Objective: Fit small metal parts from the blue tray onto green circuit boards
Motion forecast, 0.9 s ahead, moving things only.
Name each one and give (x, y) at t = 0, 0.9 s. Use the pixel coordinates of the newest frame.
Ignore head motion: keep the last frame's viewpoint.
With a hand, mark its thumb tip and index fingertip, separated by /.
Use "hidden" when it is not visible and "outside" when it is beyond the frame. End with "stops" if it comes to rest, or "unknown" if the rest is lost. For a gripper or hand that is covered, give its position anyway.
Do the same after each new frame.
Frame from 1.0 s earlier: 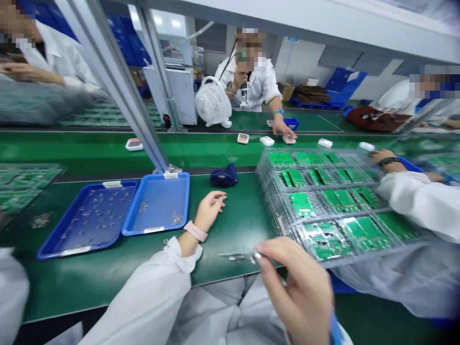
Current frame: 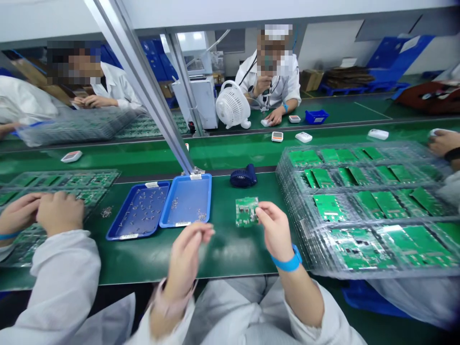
green circuit board: (247, 212) (237, 192)
left hand: (205, 217)/(215, 215) (233, 190)/(235, 194)
right hand: (256, 207)/(255, 207) (242, 184)/(241, 186)

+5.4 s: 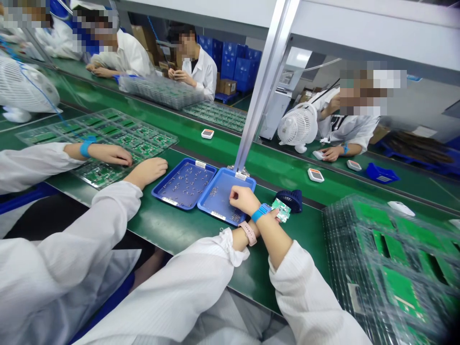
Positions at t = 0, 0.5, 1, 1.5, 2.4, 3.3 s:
right hand: (233, 199)/(231, 200) (229, 207)/(229, 203) (232, 197)/(228, 194) (283, 201)/(280, 199) (291, 212)/(287, 211) (281, 214)/(278, 216)

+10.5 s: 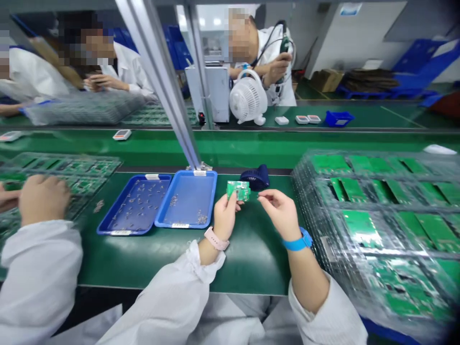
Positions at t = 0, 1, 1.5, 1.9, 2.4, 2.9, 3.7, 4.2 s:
green circuit board: (238, 191) (243, 194) (243, 195) (246, 197) (244, 195) (255, 213) (430, 234) (418, 229)
left hand: (236, 192)/(239, 204) (239, 199)/(242, 210) (239, 201)/(244, 209) (242, 204)/(248, 207) (240, 202)/(247, 206) (249, 217)/(252, 219) (259, 223)/(269, 222) (261, 226)/(271, 224)
right hand: (261, 198)/(259, 196) (255, 202)/(256, 202) (252, 201)/(254, 201) (252, 200)/(253, 199) (252, 200)/(255, 197) (273, 217)/(274, 224) (436, 236)/(451, 262) (429, 236)/(414, 251)

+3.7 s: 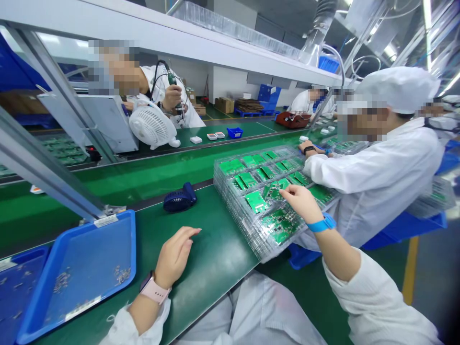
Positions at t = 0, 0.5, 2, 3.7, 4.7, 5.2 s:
green circuit board: (275, 191) (271, 190) (261, 201) stops
green circuit board: (256, 201) (256, 201) (168, 223) hidden hidden (177, 221)
left hand: (190, 239)/(200, 233) (192, 240)/(202, 234) (146, 231)/(180, 225) unknown
right hand: (280, 190)/(288, 200) (276, 191)/(277, 203) (168, 235)/(169, 241) (146, 241)/(140, 241) (87, 278)/(78, 281) (85, 278)/(86, 279)

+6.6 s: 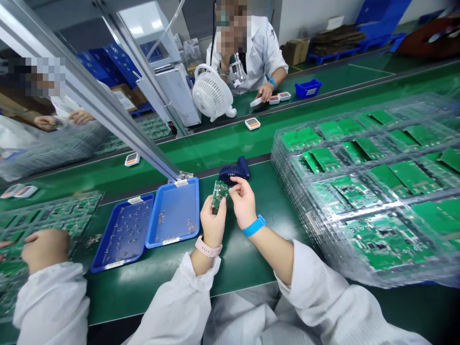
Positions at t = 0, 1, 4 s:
right hand: (230, 189)/(230, 178) (233, 187)/(236, 175) (186, 200)/(191, 195)

